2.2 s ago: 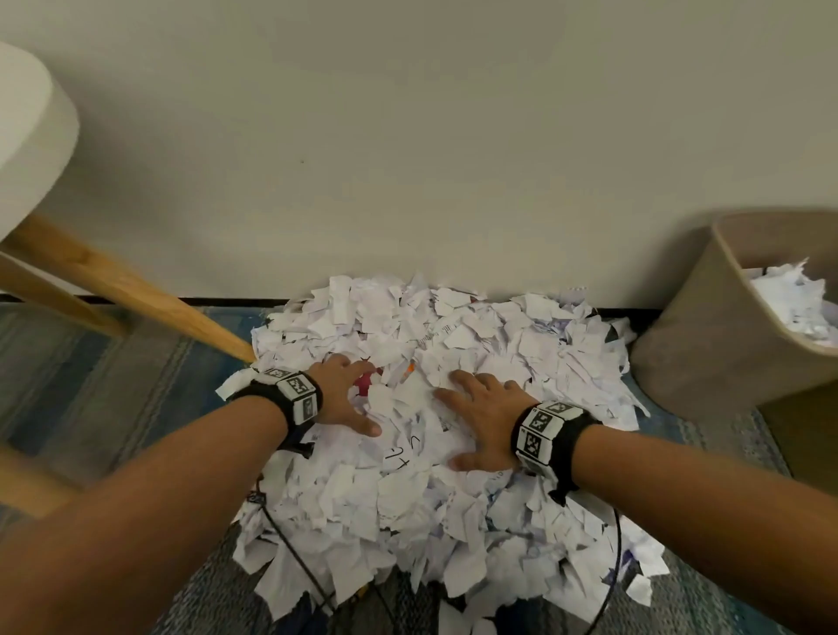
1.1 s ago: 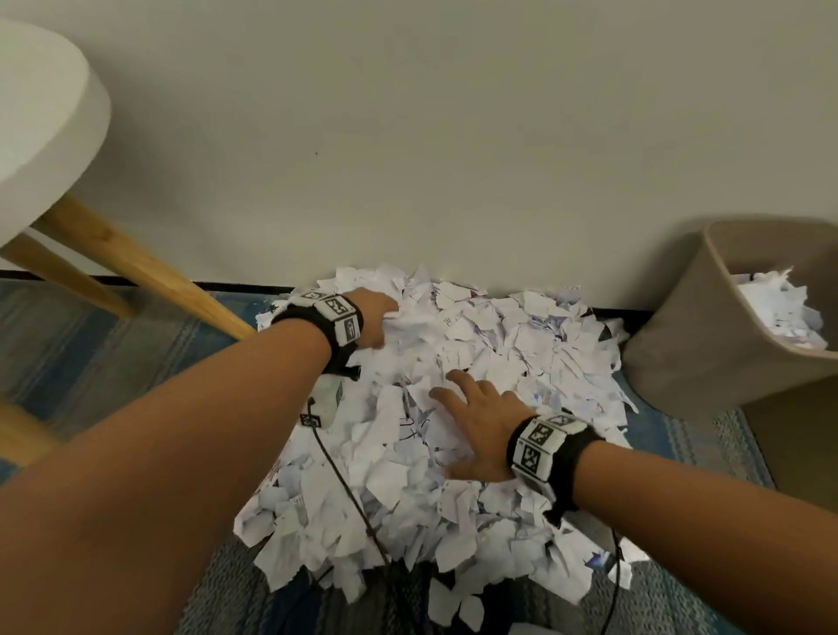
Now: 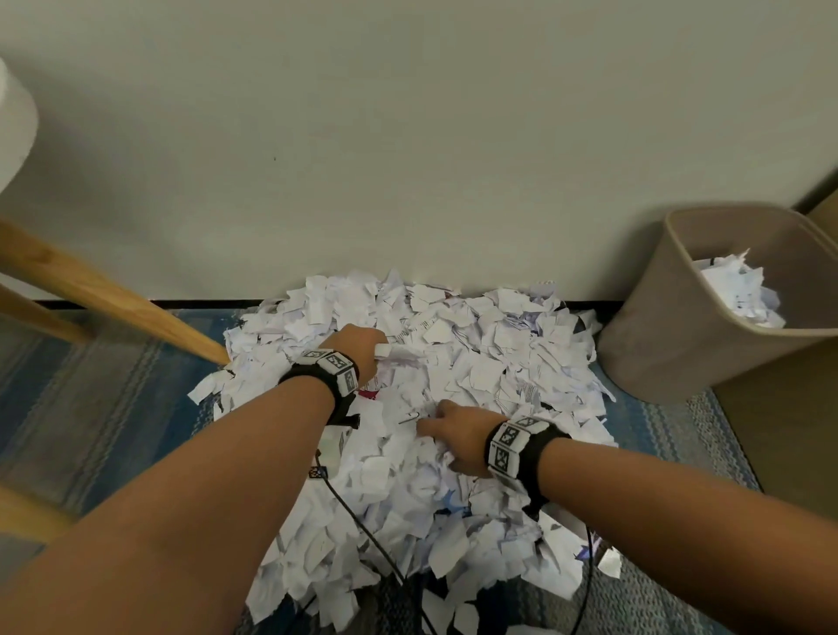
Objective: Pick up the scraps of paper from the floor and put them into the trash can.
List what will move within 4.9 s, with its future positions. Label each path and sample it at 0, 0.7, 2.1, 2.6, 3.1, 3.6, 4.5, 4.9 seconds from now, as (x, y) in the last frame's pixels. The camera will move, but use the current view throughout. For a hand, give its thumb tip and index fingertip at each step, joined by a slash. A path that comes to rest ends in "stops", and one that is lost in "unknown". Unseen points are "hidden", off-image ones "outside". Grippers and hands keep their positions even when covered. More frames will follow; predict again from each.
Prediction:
handful of white paper scraps: (390, 352) (441, 270) (788, 229) (770, 250) hidden hidden hidden hidden
handful of white paper scraps: (429, 422) (556, 272) (813, 250) (797, 258) hidden hidden hidden hidden
left hand: (373, 357)/(377, 357) (412, 283)/(432, 262) (749, 250)/(771, 218) (755, 266)/(783, 204) (716, 271)/(795, 185) (498, 259)/(506, 261) (375, 429)/(384, 382) (350, 396)/(344, 383)
right hand: (452, 460)/(419, 429) (564, 290)/(565, 267) (777, 268)/(790, 263) (771, 259)/(820, 248) (809, 270)/(828, 248) (665, 253)/(661, 233) (515, 446)/(477, 403) (507, 412)/(500, 372)

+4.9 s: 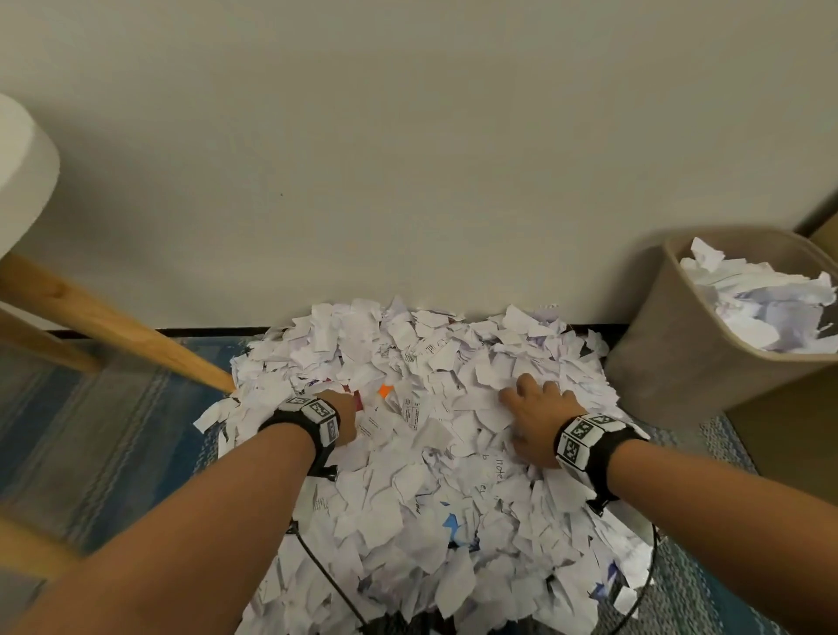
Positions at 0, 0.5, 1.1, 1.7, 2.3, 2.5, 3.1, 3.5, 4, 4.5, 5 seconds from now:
handful of white paper scraps: hidden hidden hidden hidden hidden hidden (404, 363) (436, 283) (642, 219) (763, 226) (787, 278)
handful of white paper scraps: hidden hidden hidden hidden hidden hidden (484, 401) (546, 327) (756, 252) (823, 259) (836, 263)
left hand: (354, 424)/(348, 410) (385, 390)/(375, 351) (424, 407)/(433, 383) (416, 411)/(412, 360) (410, 408)/(402, 373) (391, 479)/(400, 393) (389, 366)/(392, 366) (428, 294)/(431, 293) (633, 217)/(638, 207) (766, 247)/(765, 216) (767, 293)/(803, 241)
right hand: (513, 439)/(505, 398) (496, 436)/(473, 398) (475, 428)/(480, 381) (466, 475)/(439, 417) (475, 421)/(468, 392) (490, 518)/(447, 428) (504, 427)/(484, 409) (553, 347)/(552, 327) (741, 242)/(764, 219) (797, 261)/(821, 255) (820, 278)/outside

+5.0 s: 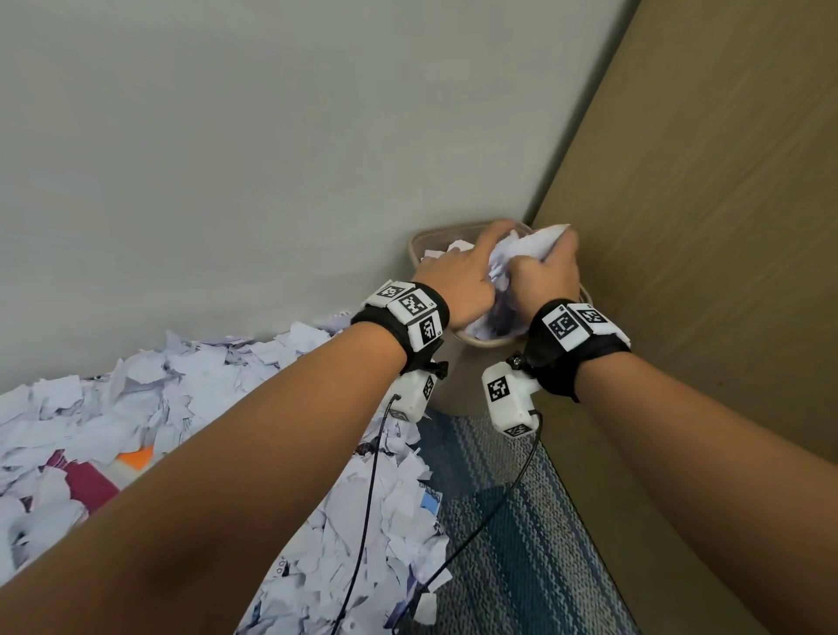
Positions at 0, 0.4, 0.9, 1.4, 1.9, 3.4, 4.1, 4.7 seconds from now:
handful of white paper scraps: (499, 266) (481, 270) hidden hidden hidden hidden hidden hidden
handful of white paper scraps: (529, 249) (508, 255) hidden hidden hidden hidden hidden hidden
left hand: (485, 282)/(507, 231) (462, 270)/(481, 225) (391, 250)/(408, 237) (214, 365)/(227, 348) (63, 464)/(13, 427) (52, 449)/(64, 421) (162, 417)/(148, 384) (75, 399)/(81, 382)
right hand: (516, 264)/(538, 239) (516, 263)/(525, 232) (497, 255)/(497, 216) (307, 362)/(306, 338) (315, 429)/(302, 401) (261, 452)/(269, 395) (258, 446)/(270, 398) (270, 455)/(272, 415)

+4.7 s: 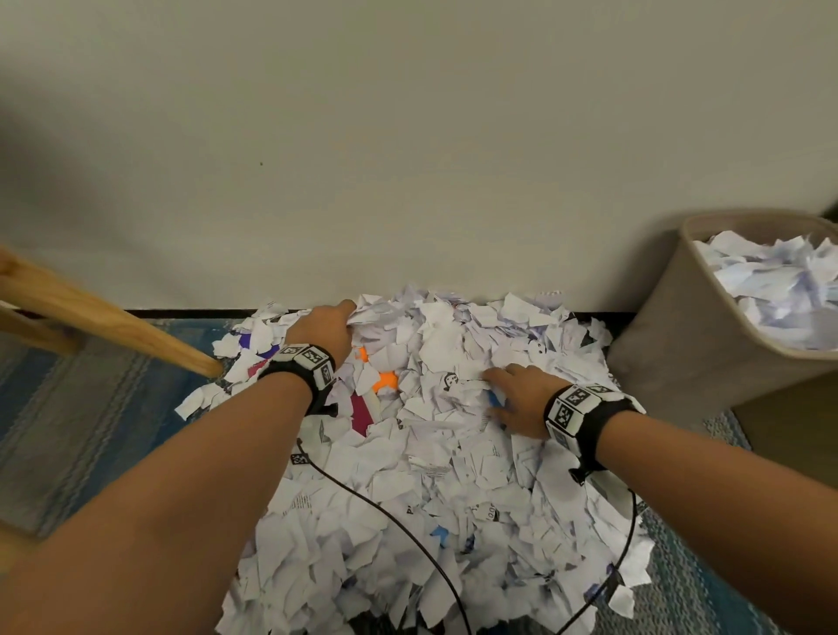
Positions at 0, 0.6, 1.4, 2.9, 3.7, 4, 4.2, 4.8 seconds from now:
handful of white paper scraps: hidden hidden (365, 337) (680, 167) (769, 276) (788, 269) (794, 256) hidden
handful of white paper scraps: hidden hidden (438, 354) outside (808, 274) (813, 255) (807, 261) hidden
left hand: (347, 324)/(348, 311) (353, 347)/(352, 332) (351, 346)/(351, 334) (644, 192)/(650, 166) (780, 297)/(761, 291) (796, 284)/(770, 257) (804, 266)/(798, 229) (681, 208)/(691, 205)
right hand: (489, 409)/(486, 374) (447, 386)/(446, 328) (446, 377)/(437, 353) (819, 264)/(835, 244) (735, 327)/(743, 308) (767, 298)/(775, 281) (786, 287)/(801, 247) outside/(828, 219)

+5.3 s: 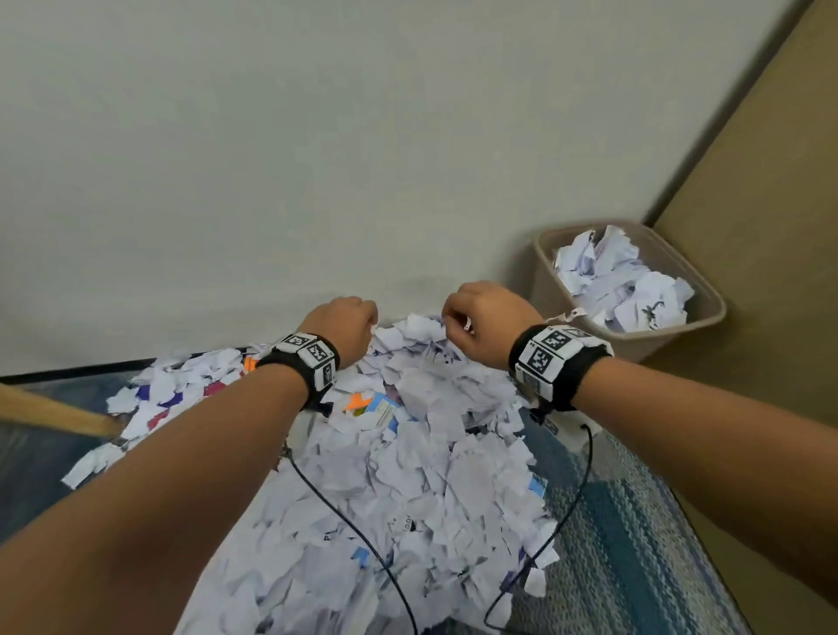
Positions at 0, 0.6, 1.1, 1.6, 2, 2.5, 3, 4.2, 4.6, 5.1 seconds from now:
handful of white paper scraps: hidden hidden hidden hidden hidden hidden hidden (333, 334) (397, 265) (570, 222)
handful of white paper scraps: hidden hidden hidden hidden hidden (414, 399) (411, 395) (428, 338) (495, 263) (604, 273)
left hand: (365, 320)/(372, 318) (318, 463)/(310, 387) (307, 488)/(327, 429) (271, 405)/(294, 376) (298, 414)/(323, 350) (323, 430)/(358, 350) (328, 424)/(343, 381) (318, 341)/(324, 315) (383, 277)/(387, 256) (569, 235)/(571, 207)
right hand: (448, 319)/(453, 327) (395, 509)/(349, 416) (426, 581)/(333, 521) (419, 419)/(385, 395) (407, 410)/(425, 348) (411, 435)/(421, 362) (410, 432)/(422, 370) (436, 355)/(433, 328) (501, 284)/(505, 250) (603, 295)/(618, 269)

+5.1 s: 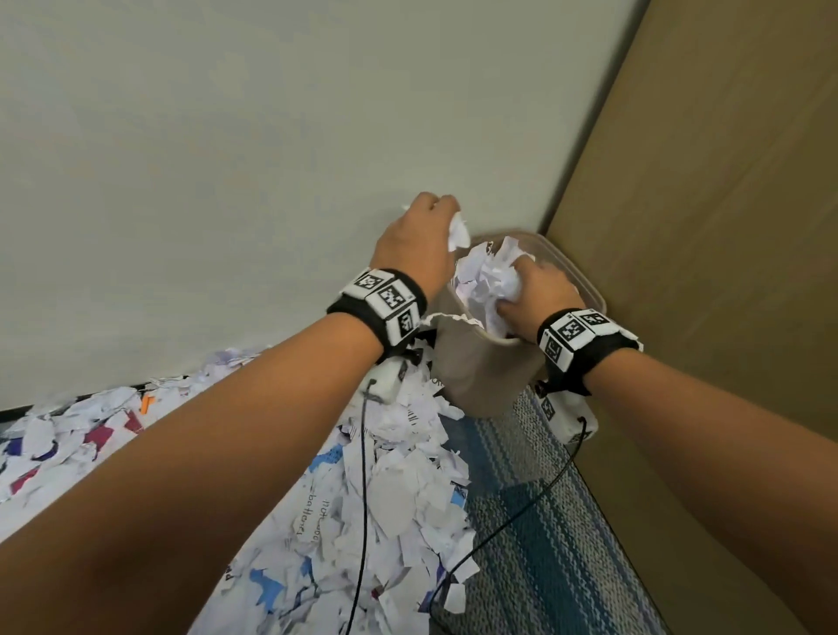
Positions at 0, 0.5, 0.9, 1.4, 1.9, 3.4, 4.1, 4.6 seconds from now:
handful of white paper scraps: (454, 232) (507, 260) (510, 252) (500, 264) hidden hidden hidden hidden
handful of white paper scraps: (499, 279) (524, 271) (526, 266) (514, 282) hidden hidden hidden hidden
left hand: (454, 245)/(454, 218) (507, 274)/(509, 250) (518, 278)/(518, 233) (476, 256)/(498, 256) (476, 318)/(477, 304) (192, 401)/(197, 380) (193, 406)/(167, 374) (284, 379)/(253, 354)
right hand: (498, 301)/(513, 275) (501, 303)/(522, 286) (503, 304)/(543, 262) (497, 289)/(526, 261) (525, 274)/(527, 263) (338, 402)/(327, 370) (348, 388)/(368, 343) (316, 376)/(361, 337)

